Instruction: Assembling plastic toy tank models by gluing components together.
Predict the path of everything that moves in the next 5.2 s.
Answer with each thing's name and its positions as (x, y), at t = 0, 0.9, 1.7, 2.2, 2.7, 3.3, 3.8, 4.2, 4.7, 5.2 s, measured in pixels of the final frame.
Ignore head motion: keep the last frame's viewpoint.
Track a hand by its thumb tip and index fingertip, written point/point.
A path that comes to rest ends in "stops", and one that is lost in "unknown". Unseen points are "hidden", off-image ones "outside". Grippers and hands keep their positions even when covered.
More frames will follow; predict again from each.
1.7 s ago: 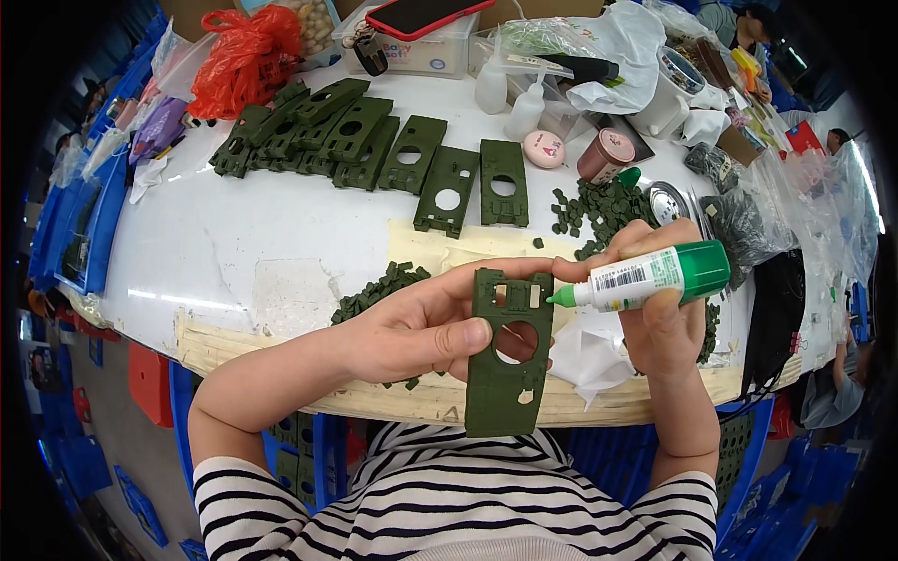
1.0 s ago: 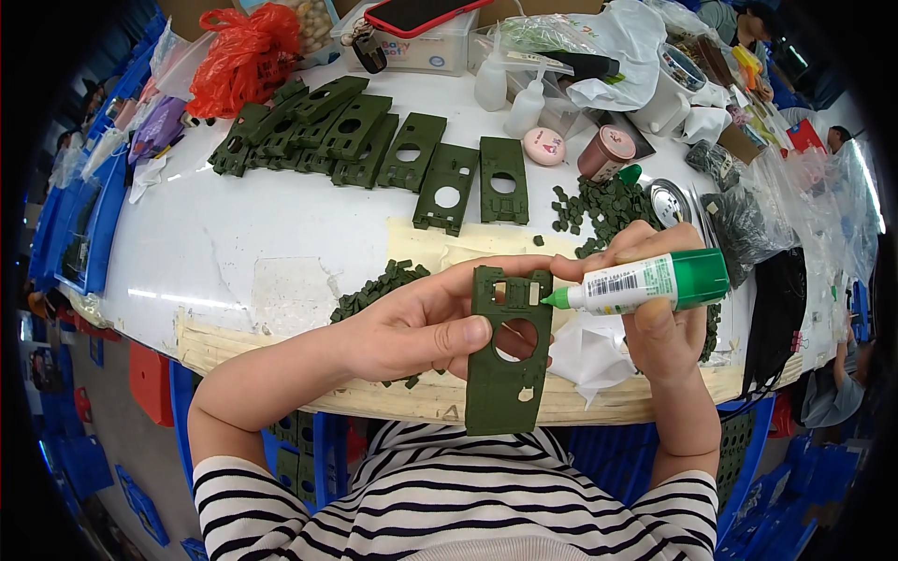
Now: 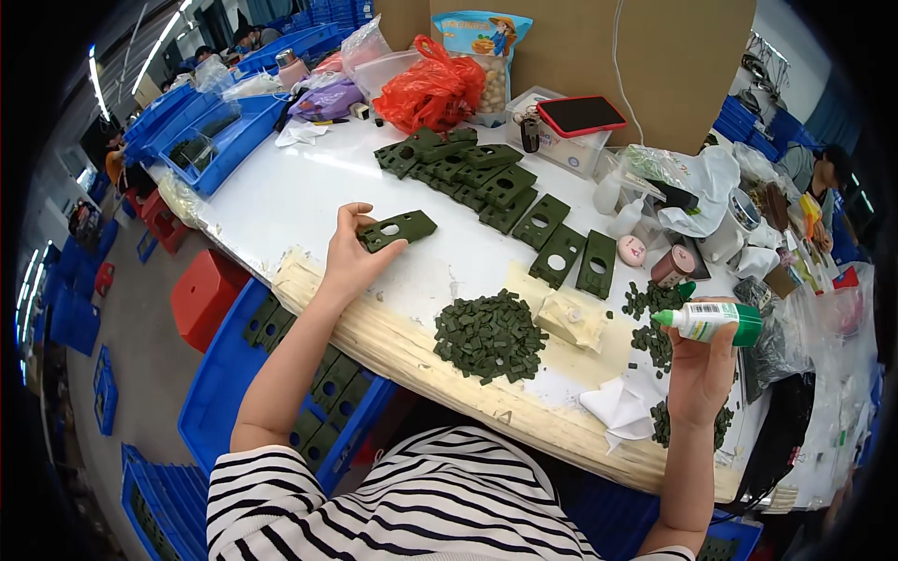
white and green glue bottle: (709, 323) (686, 288) (692, 300) (687, 301) (687, 304) (688, 304) (688, 303) (687, 304) (692, 297) (697, 308)
green plastic tank hull: (397, 230) hidden (419, 218) stops
green plastic tank hull: (485, 157) (494, 151) (609, 304) (606, 309) (606, 310) (605, 310) (606, 308) (606, 306) (606, 304) (582, 312)
left hand: (399, 243)/(369, 208) (492, 159)/(484, 144) (577, 333)/(595, 287) (573, 339)/(588, 294) (574, 343)/(590, 298) (576, 346)/(590, 299) (576, 343)/(588, 291) unknown
right hand: (734, 323)/(714, 300) (688, 291)/(684, 268) (698, 301)/(686, 285) (685, 305)/(682, 287) (688, 308)/(683, 291) (691, 307)/(684, 289) (693, 305)/(686, 288) (690, 307)/(683, 290) (715, 296)/(690, 278) (726, 312)/(692, 295)

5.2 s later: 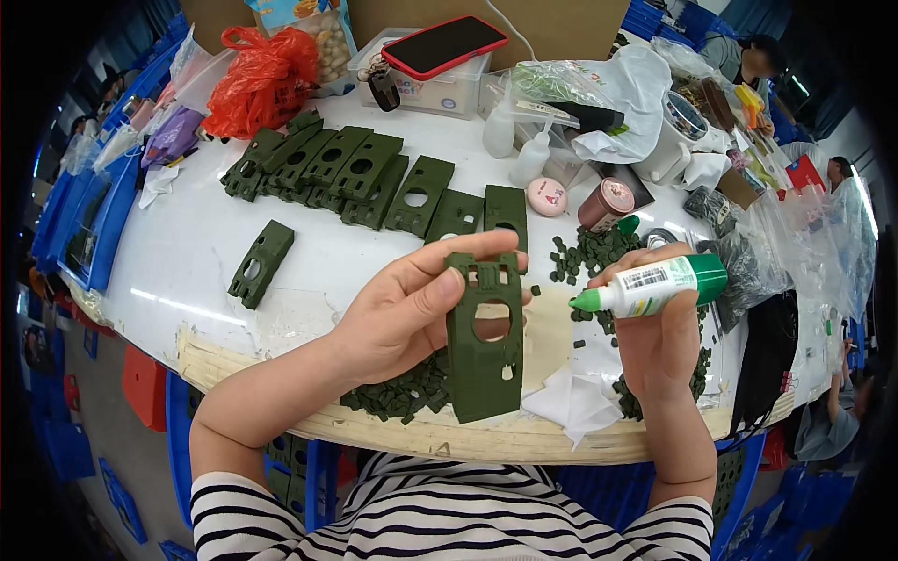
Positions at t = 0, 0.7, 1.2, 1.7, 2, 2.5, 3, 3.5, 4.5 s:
white and green glue bottle: (651, 288) (598, 327) (597, 328) (596, 329) (597, 327) (596, 330) (592, 331) (592, 331) (629, 310)
green plastic tank hull: (485, 334) (503, 376) (503, 376) (503, 376) (503, 377) (500, 377) (499, 377) stops
left hand: (458, 264)/(508, 240) (495, 324)/(544, 303) (498, 325)/(545, 304) unknown
right hand: (696, 295)/(640, 264) (591, 366)/(587, 295) (594, 362)/(588, 294) (595, 362)/(586, 298) (592, 361)/(586, 296) (598, 363)/(581, 298) (586, 368)/(581, 301) (583, 368)/(578, 301) (641, 330)/(615, 284)

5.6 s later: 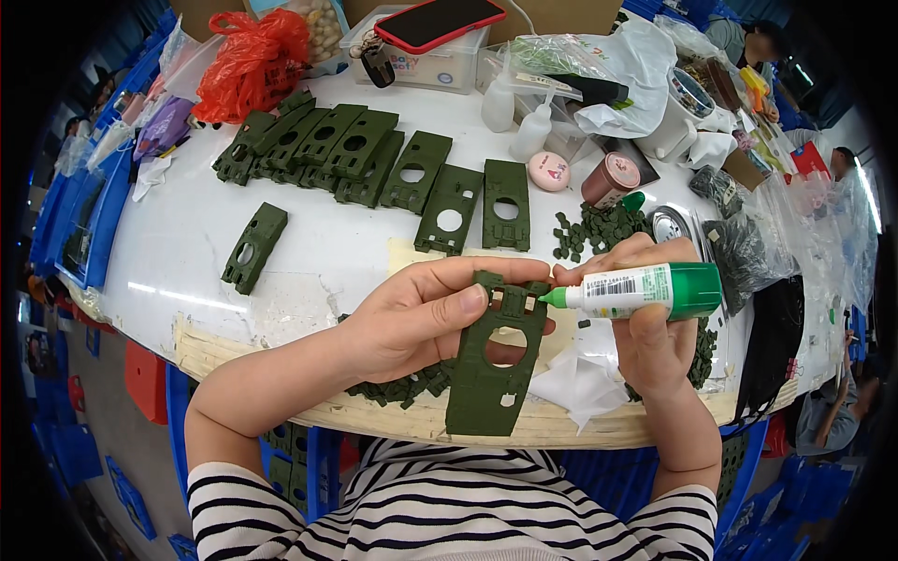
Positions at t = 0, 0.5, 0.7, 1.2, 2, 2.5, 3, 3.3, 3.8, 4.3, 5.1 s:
white and green glue bottle: (633, 292) (634, 295) (632, 297) (630, 298) (655, 274) (652, 275) (637, 309) (652, 297) (670, 281) (672, 288) (638, 277)
green plastic tank hull: hidden (497, 353) (495, 351) (495, 352) (494, 359) (280, 288) (266, 254) stops
green plastic tank hull: (359, 142) (359, 142) (359, 142) (359, 142) (359, 142) (359, 142) (359, 142) (359, 142) (394, 118) (528, 304) (505, 303)
right hand: (642, 316)/(618, 262) (650, 317)/(622, 265) (645, 320)/(619, 266) (637, 321)/(618, 266) (698, 295)/(645, 243) (696, 287)/(650, 241) (652, 342)/(622, 267) (666, 330)/(640, 258) (686, 304)/(656, 245) (711, 311)/(658, 254) (643, 290)/(628, 247)

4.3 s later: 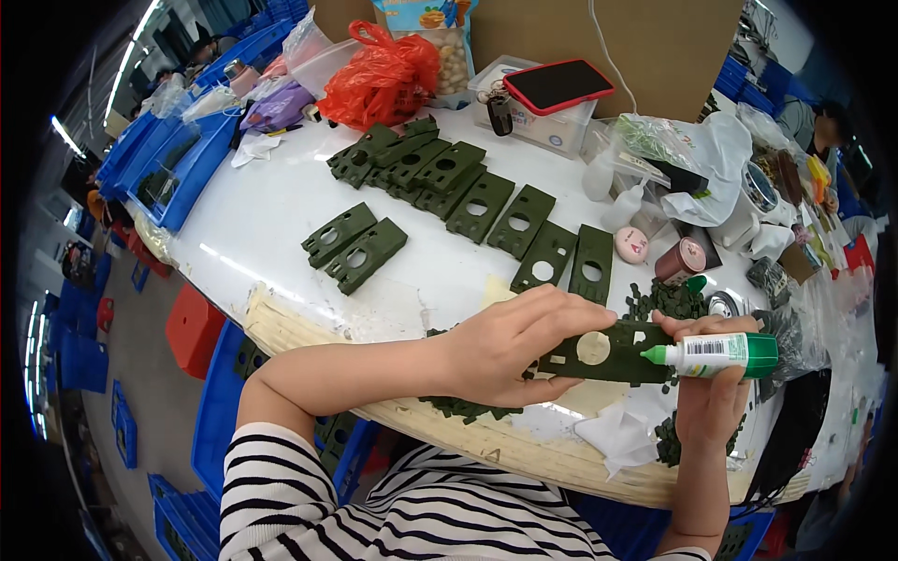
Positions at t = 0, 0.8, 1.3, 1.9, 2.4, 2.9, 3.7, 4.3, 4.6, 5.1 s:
white and green glue bottle: (713, 355) (688, 343) (686, 343) (685, 343) (690, 340) (685, 345) (697, 330) (700, 354) (661, 372) (649, 371)
green plastic tank hull: (600, 349) (582, 346) (581, 345) (582, 346) (582, 344) (581, 344) (581, 343) (573, 349) (572, 401) (569, 408)
left hand: (573, 376)/(608, 313) (556, 378)/(589, 309) (555, 377)/(590, 308) (555, 377)/(590, 309) (555, 379)/(588, 307) (555, 379)/(586, 305) (553, 374)/(586, 305) (563, 337)/(580, 264) (565, 393)/(607, 332) (564, 397)/(604, 347)
right hand: (739, 374)/(706, 327) (690, 353)/(684, 318) (686, 354)/(683, 318) (684, 353)/(682, 319) (699, 351)/(684, 318) (686, 355)/(679, 320) (722, 339)/(696, 311) (729, 373)/(685, 327) (665, 403)/(653, 341) (636, 397)/(639, 344)

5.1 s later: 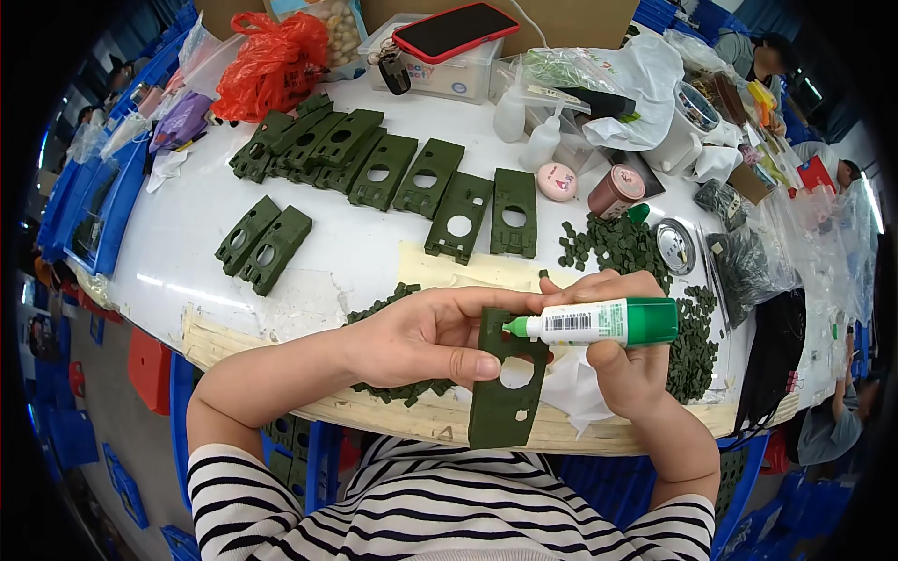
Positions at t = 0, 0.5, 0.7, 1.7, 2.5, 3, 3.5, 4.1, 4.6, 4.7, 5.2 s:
white and green glue bottle: (593, 323) (591, 322) (591, 321) (591, 328) (632, 300) (625, 303) (625, 304) (626, 307) (622, 309) (622, 309) (644, 280)
left hand: (500, 366)/(540, 300) (501, 365)/(540, 299) (499, 364)/(539, 299) (500, 360)/(540, 299) (493, 359)/(540, 293) (491, 359)/(543, 292) (492, 359)/(545, 289) (491, 360)/(538, 289) (491, 357)/(540, 289) (491, 356)/(539, 289) (488, 360)/(532, 271)
right hand: (582, 356)/(577, 292) (582, 356)/(574, 293) (584, 353)/(574, 293) (581, 361)/(575, 297) (652, 313)/(615, 278) (634, 326)/(610, 280) (631, 330)/(612, 282) (638, 327)/(616, 284) (624, 328)/(612, 284) (624, 328)/(613, 284) (687, 279)/(636, 257)

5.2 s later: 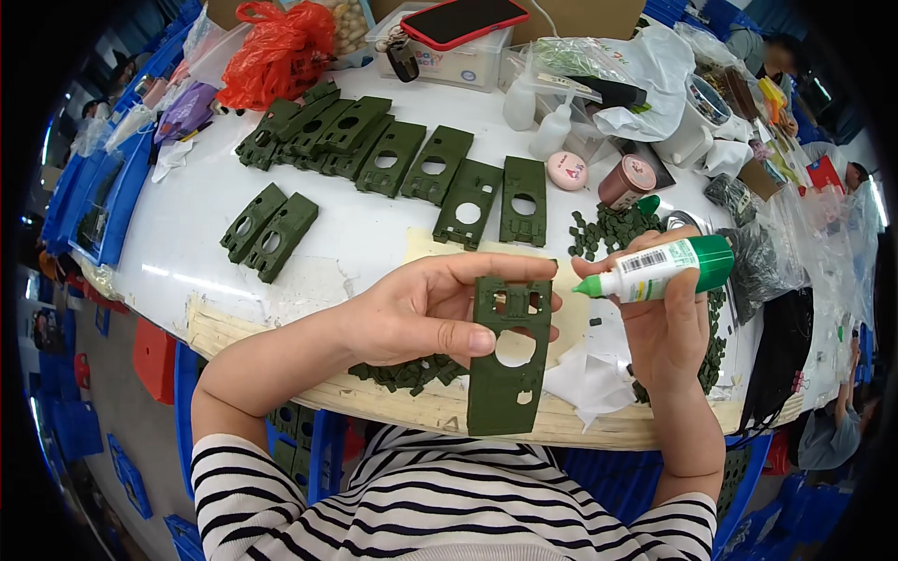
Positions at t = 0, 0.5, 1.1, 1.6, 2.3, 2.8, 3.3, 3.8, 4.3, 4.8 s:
white and green glue bottle: (657, 271) (674, 262) (676, 272) (679, 263) (663, 274) (667, 290) (679, 265) stops
green plastic tank hull: (509, 355) (301, 268) (291, 250) stops
green plastic tank hull: (436, 164) (436, 164) (436, 164) (437, 154) (556, 272) (548, 243) (553, 272) stops
left hand: (498, 347)/(543, 259) (310, 272)/(268, 219) (320, 255)/(282, 212) (431, 191)/(435, 156) (504, 350)/(535, 282) (507, 297)/(538, 202) (512, 318)/(539, 226) (518, 312)/(545, 235) unknown
right hand: (700, 271)/(649, 248) (718, 258)/(675, 234) (718, 273)/(678, 240) (715, 266)/(679, 233) (685, 283)/(649, 243) (707, 307)/(652, 252) (694, 278)/(675, 232) (693, 275)/(672, 232) (693, 274)/(670, 232) (706, 273)/(668, 233)

